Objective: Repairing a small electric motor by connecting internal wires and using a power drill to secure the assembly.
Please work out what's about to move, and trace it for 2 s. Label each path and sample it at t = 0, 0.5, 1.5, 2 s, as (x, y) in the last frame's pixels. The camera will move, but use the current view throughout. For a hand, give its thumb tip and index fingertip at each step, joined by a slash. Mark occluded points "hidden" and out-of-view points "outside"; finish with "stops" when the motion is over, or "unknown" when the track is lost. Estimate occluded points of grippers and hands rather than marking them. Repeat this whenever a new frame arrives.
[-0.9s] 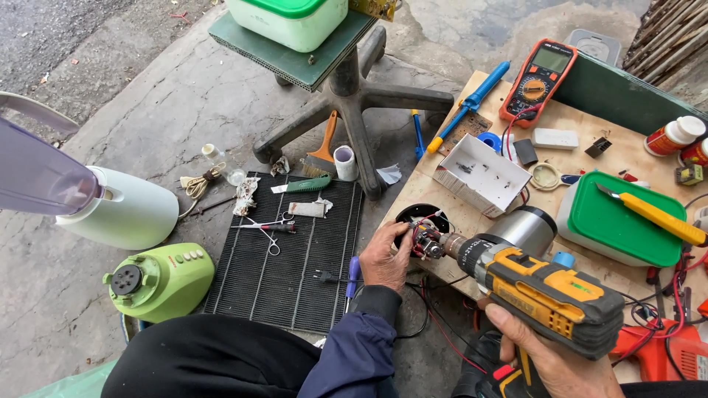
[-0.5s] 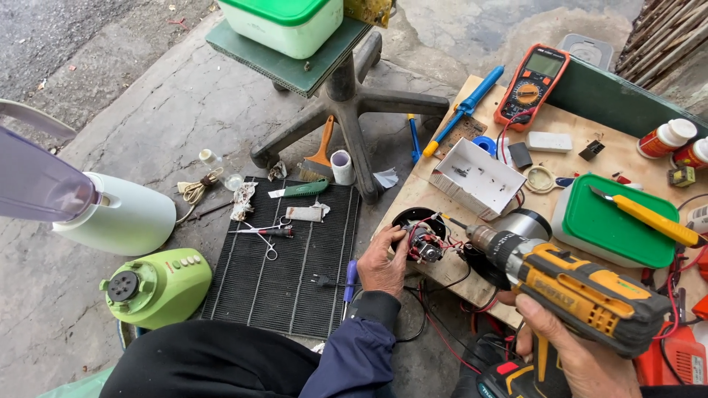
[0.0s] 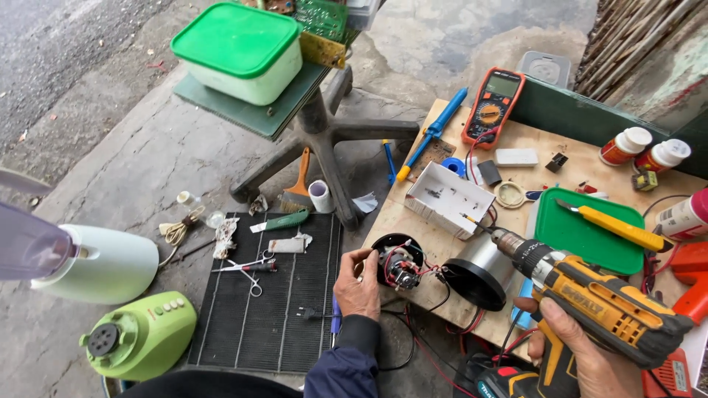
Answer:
yellow and black cordless drill: (592, 303) (590, 299) (562, 320) (531, 344)
left hand: (374, 255)/(371, 256) (460, 196)/(453, 202) (400, 227)/(375, 206) (410, 246)/(377, 233)
right hand: (546, 296)/(549, 276) (546, 289)/(516, 293) (518, 321)/(500, 318) (489, 356)/(488, 378)

